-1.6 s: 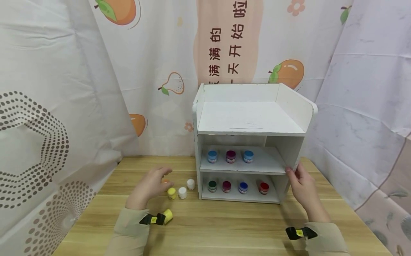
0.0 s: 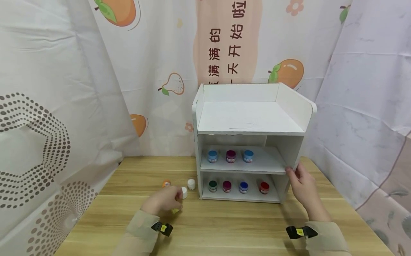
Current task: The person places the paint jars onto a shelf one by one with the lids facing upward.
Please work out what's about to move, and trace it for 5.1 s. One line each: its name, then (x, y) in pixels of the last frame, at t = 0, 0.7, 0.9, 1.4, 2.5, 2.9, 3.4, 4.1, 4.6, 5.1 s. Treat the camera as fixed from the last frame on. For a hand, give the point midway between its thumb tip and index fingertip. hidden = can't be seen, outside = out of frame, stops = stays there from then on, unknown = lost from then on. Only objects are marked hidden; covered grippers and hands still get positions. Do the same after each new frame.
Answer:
yellow paint jar: (175, 210) (177, 206) (177, 208) (178, 203) (182, 204) (182, 205) (181, 208) stops
left hand: (184, 206) (177, 211) (178, 213) (177, 207) (185, 209) (185, 208) (184, 208) (185, 208) (189, 199) (192, 202)

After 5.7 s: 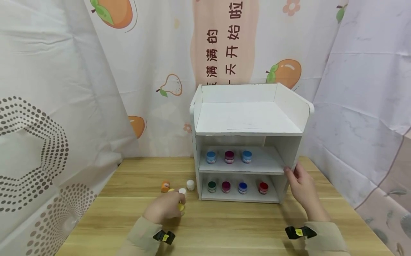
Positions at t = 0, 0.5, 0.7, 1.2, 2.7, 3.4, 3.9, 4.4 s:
yellow paint jar: (181, 207) (181, 202) (181, 199) (184, 195) (255, 161) (267, 156) stops
left hand: (186, 212) (186, 206) (186, 202) (192, 199) (261, 165) (273, 160) stops

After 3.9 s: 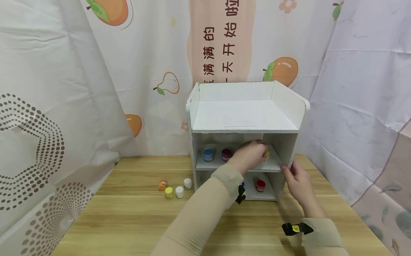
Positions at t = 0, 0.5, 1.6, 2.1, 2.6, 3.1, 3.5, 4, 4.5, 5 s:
left hand: (270, 158) (270, 156) (263, 156) (240, 166) (207, 165) (184, 164) (175, 165) (172, 171) (173, 184) (173, 192)

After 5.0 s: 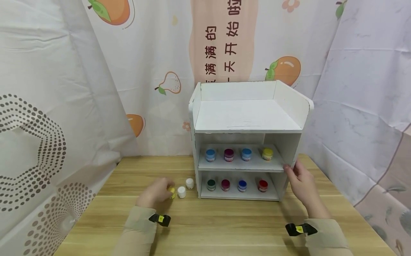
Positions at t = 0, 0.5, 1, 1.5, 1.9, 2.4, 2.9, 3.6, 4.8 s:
yellow paint jar: (171, 192) (171, 193) (171, 193) (171, 193) (171, 193) (171, 191) (170, 185) (172, 180) (201, 183)
left hand: (175, 192) (174, 197) (175, 193) (175, 197) (176, 197) (175, 196) (176, 188) (179, 183) (208, 184)

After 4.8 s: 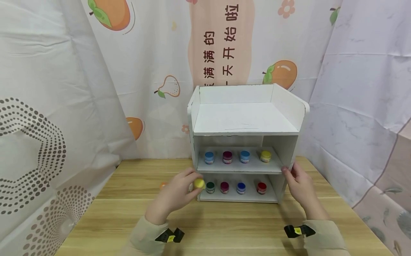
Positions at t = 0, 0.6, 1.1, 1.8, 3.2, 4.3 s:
yellow paint jar: (199, 184) (209, 162) (211, 138) (210, 117) hidden (208, 119)
left hand: (207, 186) (215, 163) (217, 139) (214, 117) (213, 117) (182, 129)

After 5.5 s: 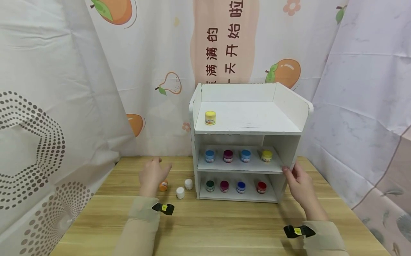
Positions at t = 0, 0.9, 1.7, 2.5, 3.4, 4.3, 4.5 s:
left hand: (168, 163) (170, 182) (169, 185) (167, 176) (165, 187) stops

